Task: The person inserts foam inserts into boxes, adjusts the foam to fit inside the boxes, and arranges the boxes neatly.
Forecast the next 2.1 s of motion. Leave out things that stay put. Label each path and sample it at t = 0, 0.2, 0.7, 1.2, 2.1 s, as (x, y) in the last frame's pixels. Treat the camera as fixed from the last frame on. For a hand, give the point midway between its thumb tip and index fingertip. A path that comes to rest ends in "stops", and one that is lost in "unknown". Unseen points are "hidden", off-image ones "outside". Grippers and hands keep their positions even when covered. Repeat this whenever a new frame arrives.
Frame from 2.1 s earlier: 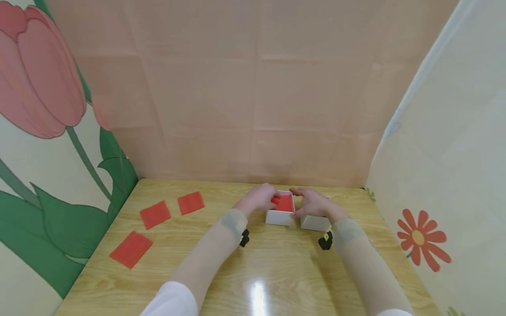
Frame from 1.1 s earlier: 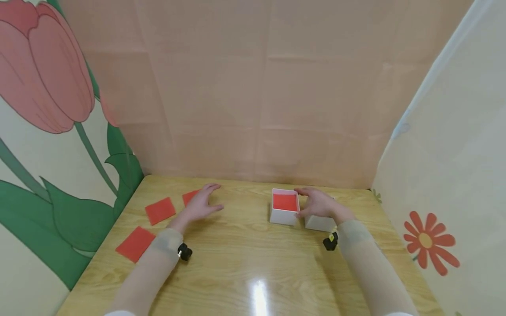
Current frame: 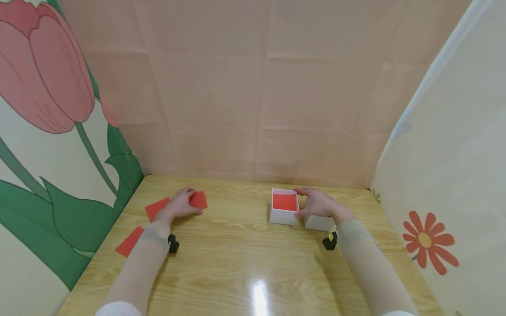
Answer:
red foam insert: (197, 200) (196, 201) (197, 202) (199, 203) (226, 202)
left hand: (208, 200) (206, 201) (206, 203) (208, 204) (236, 202)

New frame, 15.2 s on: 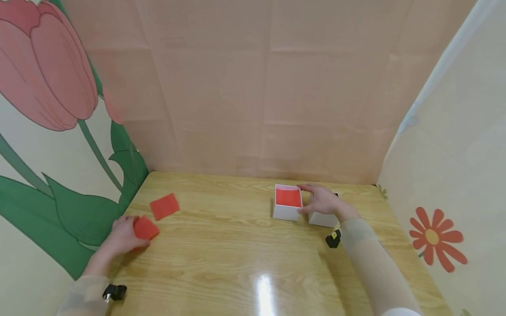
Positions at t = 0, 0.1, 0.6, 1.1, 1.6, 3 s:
red foam insert: (145, 229) (147, 227) (164, 216) (198, 209) (229, 203) (288, 195)
left hand: (152, 230) (155, 228) (174, 214) (208, 209) (240, 202) (300, 193)

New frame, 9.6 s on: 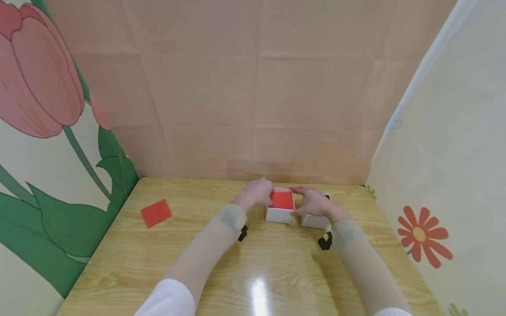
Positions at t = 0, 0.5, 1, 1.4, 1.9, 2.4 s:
left hand: (281, 203) (281, 202) (295, 204) (302, 207) stops

